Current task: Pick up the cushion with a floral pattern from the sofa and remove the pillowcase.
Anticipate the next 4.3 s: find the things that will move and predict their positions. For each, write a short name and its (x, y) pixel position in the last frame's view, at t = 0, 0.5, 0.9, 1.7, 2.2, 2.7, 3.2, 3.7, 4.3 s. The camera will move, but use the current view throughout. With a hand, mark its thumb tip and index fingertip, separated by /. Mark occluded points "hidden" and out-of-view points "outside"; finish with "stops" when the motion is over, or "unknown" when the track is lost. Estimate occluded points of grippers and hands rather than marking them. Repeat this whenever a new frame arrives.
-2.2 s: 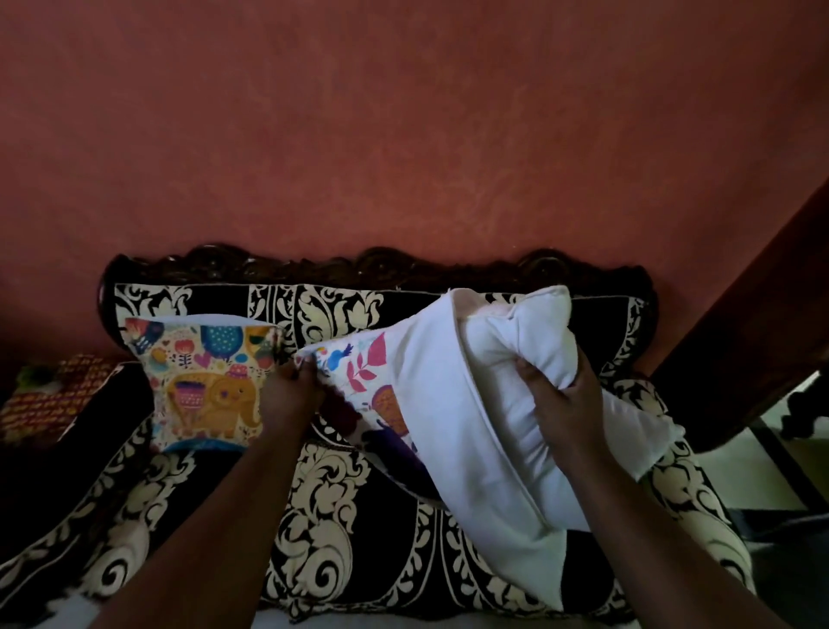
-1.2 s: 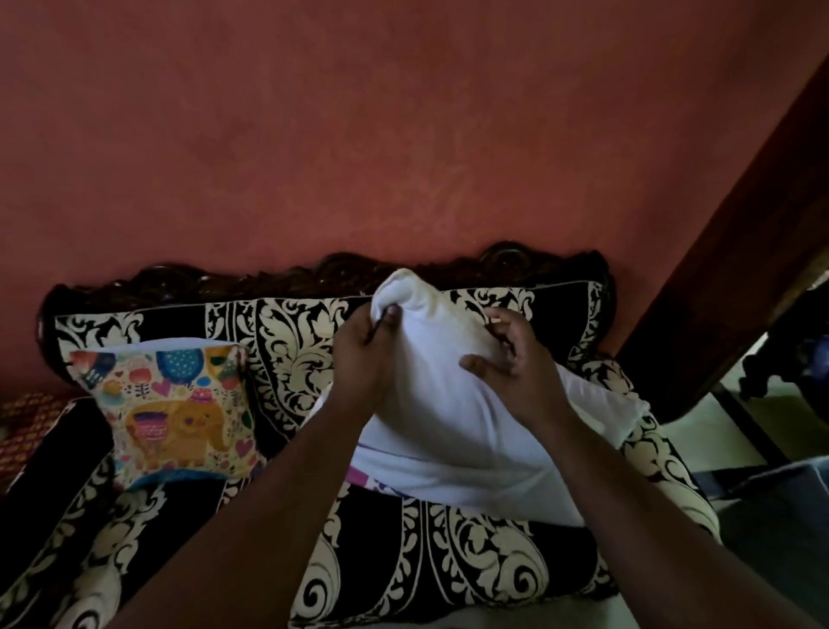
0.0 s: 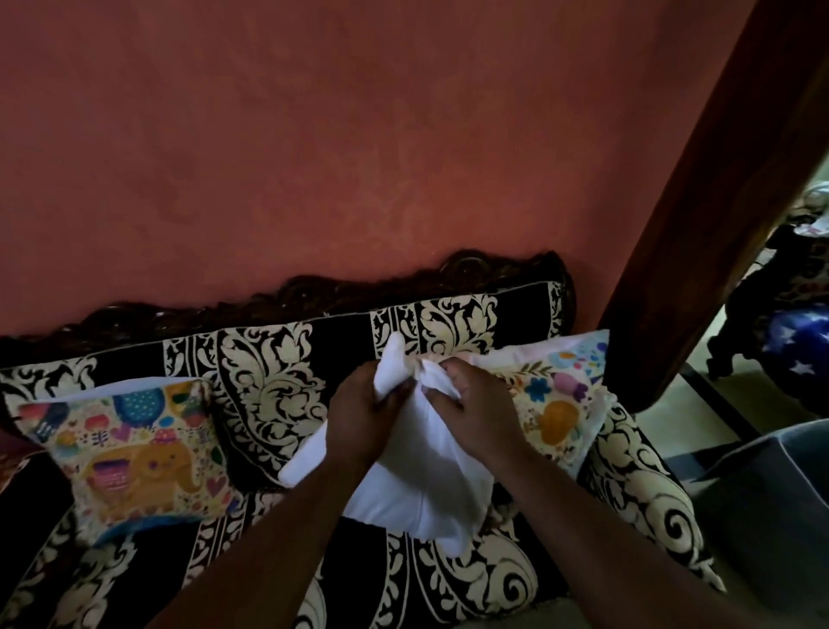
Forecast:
floral pillowcase: (499, 434) (525, 461) (532, 474) (513, 476) (464, 489) (583, 539) outside outside outside
white cushion insert: (389, 441) (376, 429) (381, 423) (345, 457) (335, 440) stops
left hand: (411, 381)/(395, 372) (424, 370)/(424, 360) (337, 369)/(339, 367) (330, 369)/(327, 377) (463, 482)/(478, 429) (568, 430)/(582, 428) (773, 535)/(815, 550) outside outside
right hand: (424, 384)/(442, 386) (530, 396)/(524, 396) (605, 416)/(615, 425) (522, 433)/(528, 441) (507, 432)/(509, 435) (678, 614)/(689, 618) outside outside outside

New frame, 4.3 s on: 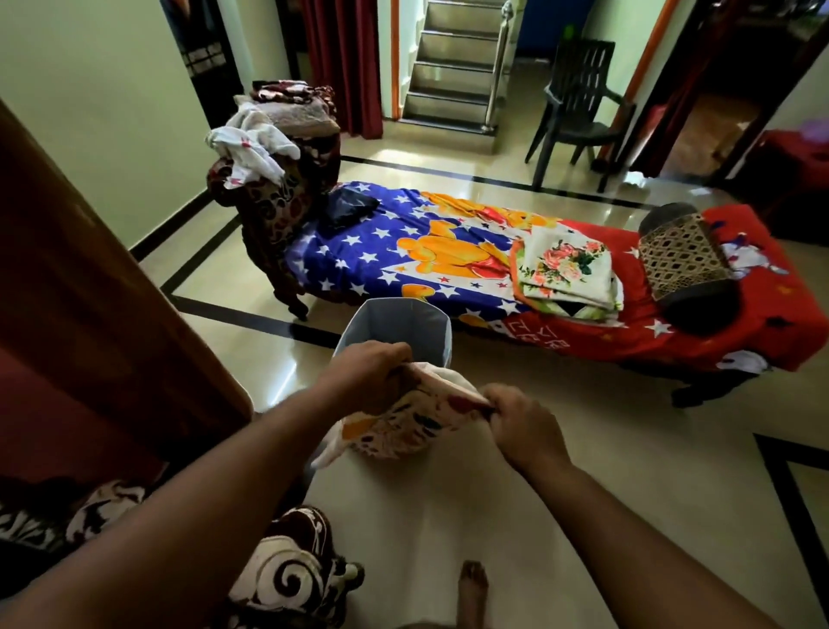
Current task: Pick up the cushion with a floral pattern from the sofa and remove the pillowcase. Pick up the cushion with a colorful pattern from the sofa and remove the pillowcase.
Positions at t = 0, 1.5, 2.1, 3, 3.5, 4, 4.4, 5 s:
floral pillowcase: (414, 411) (404, 316) (442, 308) hidden hidden hidden hidden hidden
left hand: (412, 376)/(411, 365) (385, 336)/(378, 336) (370, 296)/(344, 316) unknown
right hand: (489, 407)/(480, 403) (439, 308)/(434, 309) (386, 272)/(375, 274) outside unknown

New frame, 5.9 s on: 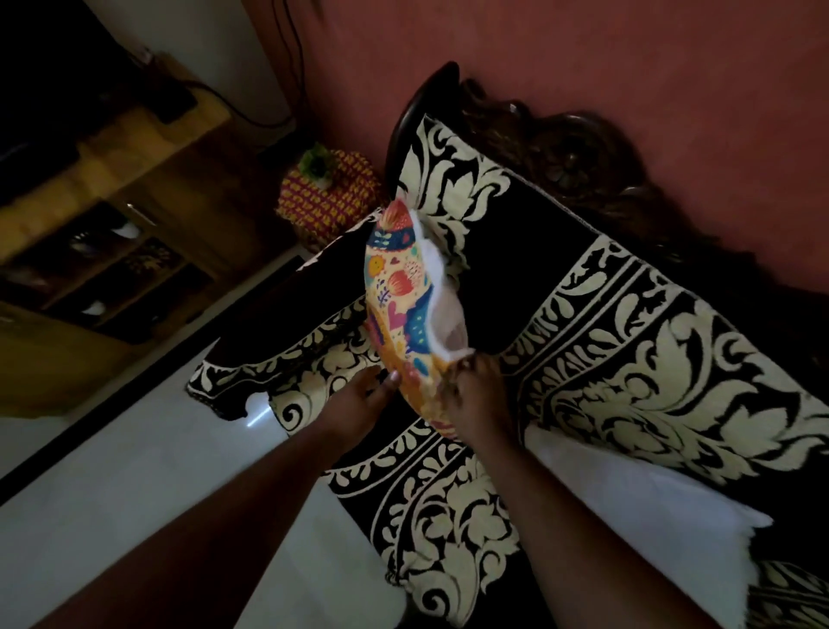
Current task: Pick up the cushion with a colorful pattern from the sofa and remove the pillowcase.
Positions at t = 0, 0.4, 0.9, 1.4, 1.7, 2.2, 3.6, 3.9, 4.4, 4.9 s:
colorful orange elephant pillowcase: (414, 318) (380, 451) (379, 433) (345, 466) (333, 478) (337, 476) (297, 514) (267, 426) (352, 393) (363, 400)
white cushion insert: hidden hidden hidden (357, 470) (325, 490) (325, 530) (311, 501) (298, 449) (357, 453) (369, 500)
left hand: (406, 369)/(395, 375) (351, 525)/(356, 507) (343, 546)/(337, 481) (306, 573)/(320, 530) (305, 451)/(300, 490) (335, 479)/(294, 512) (210, 335)/(213, 360) (224, 330)/(198, 355) (165, 318)/(179, 306) (118, 294)/(139, 318)
right hand: (444, 390)/(452, 380) (361, 554)/(359, 541) (378, 501)/(392, 503) (370, 500)/(387, 521) (329, 523)/(345, 543) (323, 453)/(368, 462) (323, 401)/(342, 400) (234, 411)/(334, 332) (367, 409)/(409, 355) (420, 512)/(479, 444)

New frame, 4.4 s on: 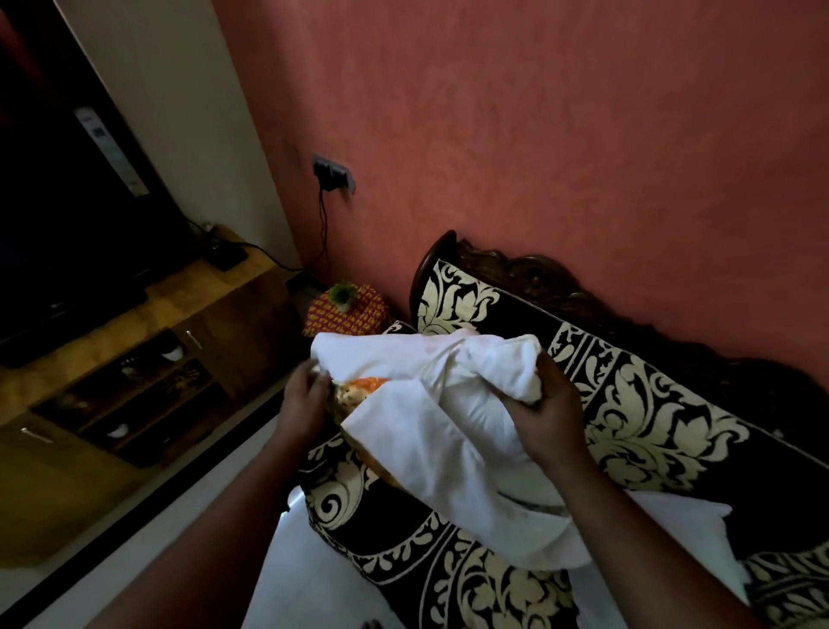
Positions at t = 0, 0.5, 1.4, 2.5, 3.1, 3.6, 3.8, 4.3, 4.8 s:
colorful orange elephant pillowcase: (421, 441) (425, 450) (473, 491) (535, 463) (503, 485) (516, 479) (525, 478) (546, 534) (553, 533)
white cushion insert: (490, 409) (508, 418) (502, 408) (459, 369) (451, 420) (478, 408) (472, 421) (438, 405) (425, 408)
left hand: (336, 373)/(332, 371) (299, 364)/(296, 384) (468, 340)/(461, 357) (492, 398)/(473, 346) (493, 390)/(466, 385) (454, 356)/(451, 351) (439, 352)/(432, 349) (397, 339)/(395, 333) (492, 383)/(490, 352)
right hand: (492, 385)/(510, 354) (538, 404)/(552, 381) (507, 410)/(548, 343) (510, 380)/(514, 359) (548, 433)/(546, 431) (632, 471)/(629, 480) (635, 468)/(630, 476) (635, 546)/(636, 561) (595, 561)/(596, 574)

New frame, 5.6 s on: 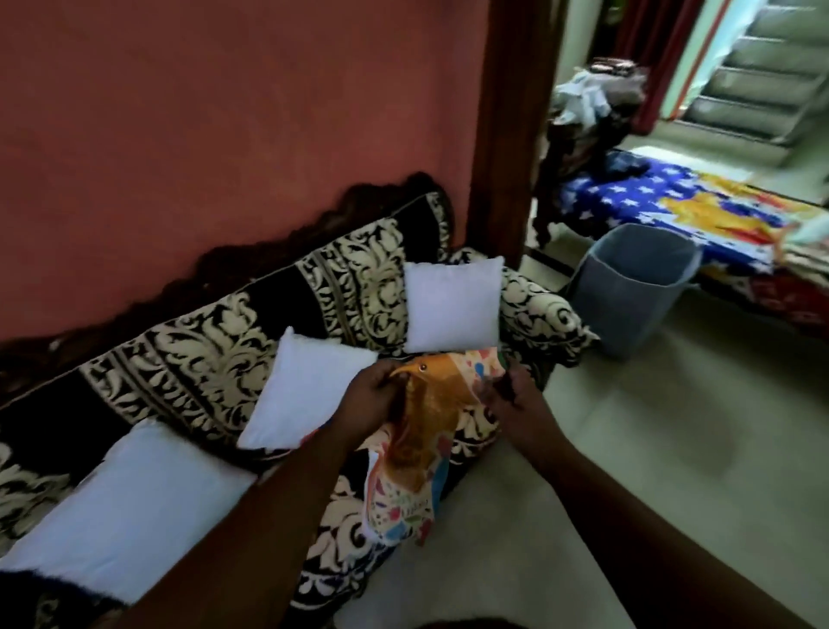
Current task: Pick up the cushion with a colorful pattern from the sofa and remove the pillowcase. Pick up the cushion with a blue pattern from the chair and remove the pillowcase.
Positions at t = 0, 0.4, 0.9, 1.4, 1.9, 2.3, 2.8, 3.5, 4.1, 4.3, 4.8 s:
colorful orange elephant pillowcase: (421, 434) (616, 393) (716, 362) (726, 279) (772, 235) (762, 214) (687, 210) (671, 206) hidden hidden hidden
left hand: (408, 371)/(412, 382) (593, 320)/(593, 321) (730, 296)/(689, 247) (725, 265)/(730, 249) (782, 193)/(777, 208) (771, 201)/(753, 222) (680, 212)/(677, 211) (670, 206)/(653, 210) (818, 167)/(807, 172) outside outside
right hand: (475, 384)/(483, 374) (602, 407)/(649, 342) (723, 337)/(725, 330) (744, 258)/(775, 232) (788, 232)/(777, 236) (776, 212)/(780, 216) (704, 212)/(706, 219) (694, 207)/(705, 219) outside outside outside

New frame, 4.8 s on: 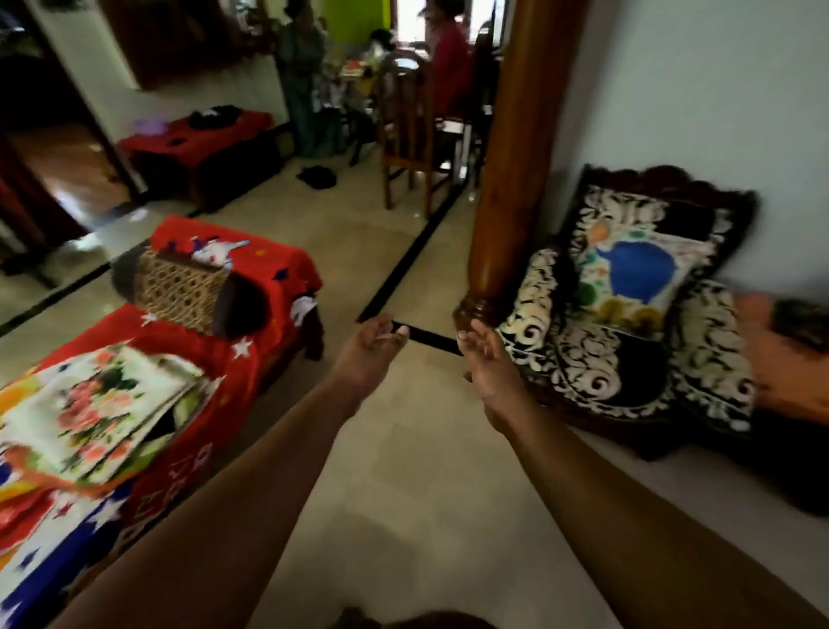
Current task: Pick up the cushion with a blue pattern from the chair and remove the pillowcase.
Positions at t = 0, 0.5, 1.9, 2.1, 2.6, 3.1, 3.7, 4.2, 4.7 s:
blue elephant cushion: (635, 279) (635, 279) (635, 279) (635, 279) (635, 279) (629, 276) (611, 276) (614, 272) (626, 281)
left hand: (408, 329)/(394, 324) (537, 289)/(531, 282) (631, 234)/(619, 235) (632, 229)/(622, 231) (641, 232)/(628, 236) (651, 235)/(631, 243) (654, 234)/(652, 257) (637, 253)/(635, 250) (637, 236)/(642, 230)
right hand: (458, 332)/(471, 322) (596, 326)/(615, 325) (682, 249)/(690, 254) (677, 241)/(685, 248) (686, 247)/(689, 259) (682, 255)/(692, 260) (662, 267)/(665, 270) (665, 254)/(664, 256) (647, 271)/(654, 267)

